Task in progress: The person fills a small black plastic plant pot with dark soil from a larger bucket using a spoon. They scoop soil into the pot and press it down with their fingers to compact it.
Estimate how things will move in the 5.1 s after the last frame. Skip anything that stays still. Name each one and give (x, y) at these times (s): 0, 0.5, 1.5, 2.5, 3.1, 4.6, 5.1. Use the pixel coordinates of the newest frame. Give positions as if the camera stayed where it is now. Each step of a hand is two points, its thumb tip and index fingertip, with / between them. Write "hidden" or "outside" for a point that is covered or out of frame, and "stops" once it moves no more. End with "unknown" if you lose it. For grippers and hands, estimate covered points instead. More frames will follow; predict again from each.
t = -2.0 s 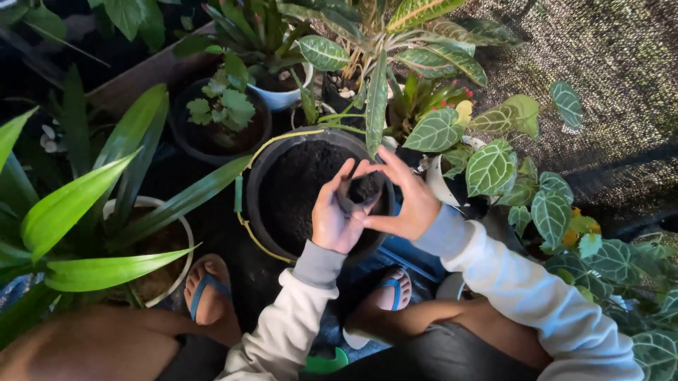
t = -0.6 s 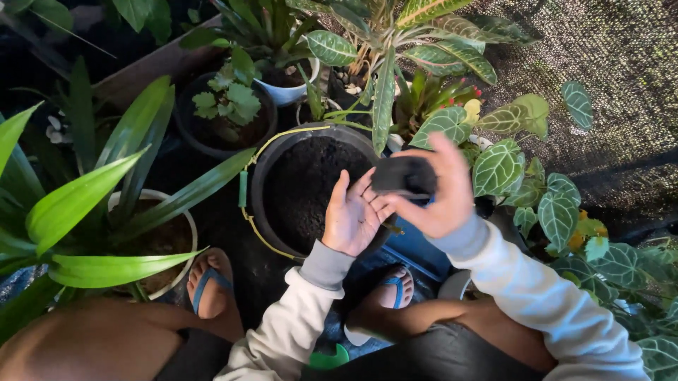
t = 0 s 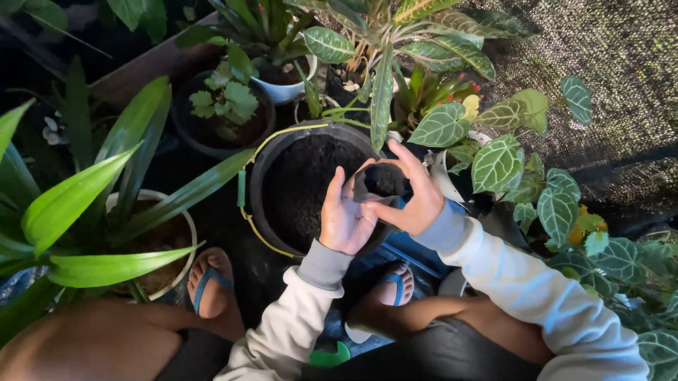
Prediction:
small black plastic plant pot: (379, 182) (372, 187) (344, 168) (399, 165) (365, 182) (321, 168) (327, 169)
gold-handled metal spoon: (387, 223) (387, 223) (387, 223) (387, 223) hidden (367, 204) (362, 201)
left hand: (340, 167)/(375, 158) (345, 168)/(367, 158) (304, 156)/(332, 142) (305, 158)/(344, 142) (335, 160)/(366, 159) (294, 161)/(309, 149) (301, 160)/(317, 147)
right hand: (374, 201)/(400, 140) (363, 209)/(384, 147) (324, 191)/(339, 131) (374, 191)/(433, 114) (357, 212)/(374, 137) (378, 209)/(380, 205) (372, 185)/(366, 182)

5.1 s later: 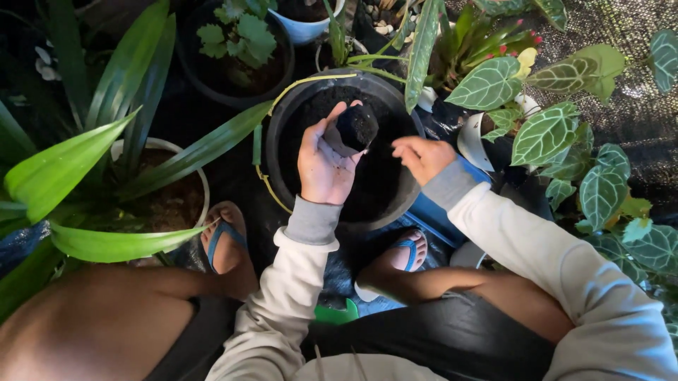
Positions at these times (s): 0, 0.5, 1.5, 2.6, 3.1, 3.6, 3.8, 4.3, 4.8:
gold-handled metal spoon: (386, 166) (381, 163) (451, 120) (428, 135) (441, 122) (393, 172) (392, 169) (451, 117) (412, 137)
left hand: (323, 118)/(342, 103) (326, 122)/(344, 105) (333, 131)/(346, 115) (335, 130)/(347, 114) (319, 124)/(331, 108) (320, 124)/(332, 106) (318, 124)/(330, 108) (325, 127)/(334, 113) (325, 126)/(335, 111)
right hand: (399, 150)/(393, 146) (384, 158)/(379, 155) (500, 99)/(482, 104) (438, 176)/(431, 163) (441, 121)/(433, 122) (386, 163)/(383, 167) (393, 157)/(387, 161) (490, 104)/(472, 105) (393, 170)/(384, 156)

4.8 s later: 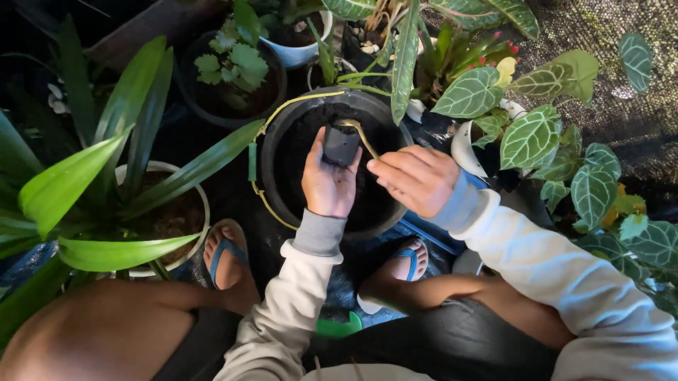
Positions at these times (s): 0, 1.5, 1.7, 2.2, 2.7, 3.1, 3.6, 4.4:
small black plastic plant pot: (340, 145) (340, 135) (346, 136) (387, 156) (426, 145) (390, 160) (390, 157) (402, 166)
gold-handled metal spoon: (366, 141) (376, 186) (396, 219) stops
left hand: (316, 141)/(325, 126) (317, 149)/(318, 115) (317, 140)/(326, 114) (357, 153)/(359, 129) (346, 146)/(370, 129) (357, 146)/(377, 128) (347, 152)/(373, 128) (377, 144)/(402, 133)
right hand: (378, 177)/(369, 165) (391, 220)/(381, 193) (375, 174)/(379, 140) (380, 180)/(414, 106) (406, 171)/(475, 84) (382, 181)/(412, 109) (387, 193)/(418, 99) (389, 198)/(418, 107)

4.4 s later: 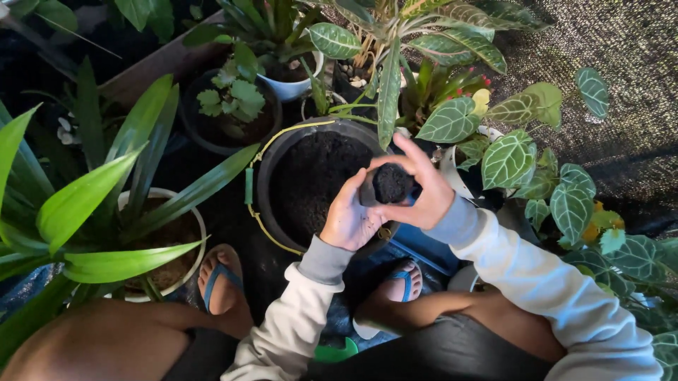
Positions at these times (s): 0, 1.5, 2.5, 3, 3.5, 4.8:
small black plastic plant pot: (388, 185) (387, 178) (373, 184) (385, 181) (383, 183) (388, 186)
left hand: (364, 166)/(387, 156) (342, 164)/(371, 156) (341, 165)/(369, 154) (335, 166)/(371, 154) (357, 168)/(386, 167) (346, 167)/(382, 163)
right hand: (376, 214)/(399, 132) (379, 204)/(401, 130) (368, 208)/(387, 143) (374, 210)/(398, 127) (374, 217)/(384, 151) (372, 213)/(397, 140)

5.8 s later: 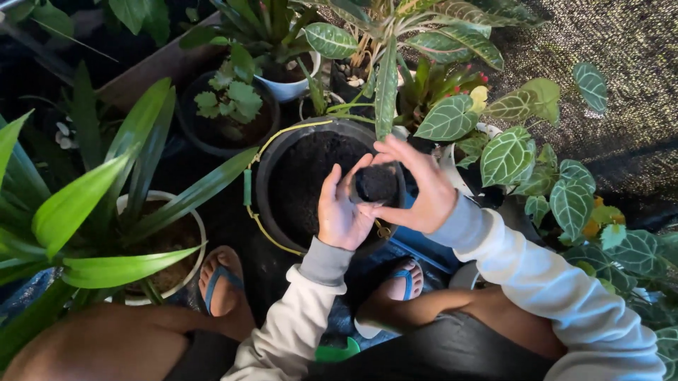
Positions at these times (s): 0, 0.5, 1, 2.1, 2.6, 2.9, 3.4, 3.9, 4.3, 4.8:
small black plastic plant pot: (374, 184) (403, 173) (371, 182) (360, 181) (321, 171) (324, 171) (328, 173) (326, 172) (321, 168) (331, 171)
gold-handled metal spoon: (380, 225) (380, 225) (380, 225) (380, 225) (364, 204) (364, 197) (362, 195) (360, 197) (370, 184) (408, 143)
left hand: (338, 167)/(371, 157) (333, 167)/(367, 155) (349, 172)/(368, 159) (333, 165)/(361, 164) (298, 160)/(315, 150) (300, 161)/(315, 150) (304, 161)/(321, 151) (303, 161)/(318, 150) (294, 159)/(307, 148) (306, 167)/(314, 156)
right hand: (366, 214)/(389, 136) (387, 198)/(441, 126) (372, 216)/(387, 138) (400, 180)/(405, 127) (376, 230)/(376, 214) (376, 205)/(375, 198) (367, 197)/(366, 196) (361, 191)/(360, 192) (385, 170)/(377, 174) (447, 129)/(433, 134)

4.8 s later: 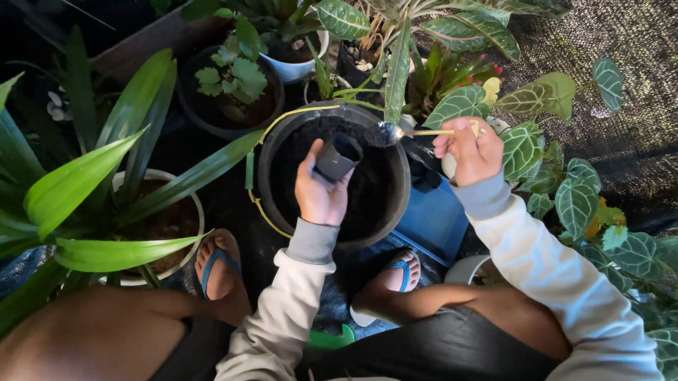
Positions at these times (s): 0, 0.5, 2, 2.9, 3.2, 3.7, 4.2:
small black plastic plant pot: (338, 158) (343, 161) (332, 156) (347, 162) (354, 167) (354, 167) (344, 163)
gold-handled metal spoon: (422, 132) (388, 146) (411, 142) (419, 140) (410, 145) (408, 154) (408, 136)
left hand: (311, 153)/(320, 142) (317, 153)/(331, 140) (306, 153)/(315, 140) (321, 149)/(336, 139) (332, 150)/(346, 141) (333, 149)/(349, 140) (320, 148)/(336, 140)
right hand: (462, 120)/(447, 124) (415, 168)/(409, 164) (448, 130)/(432, 130) (474, 127)/(453, 131) (457, 132)/(439, 136) (448, 132)/(433, 142) (442, 132)/(434, 137)

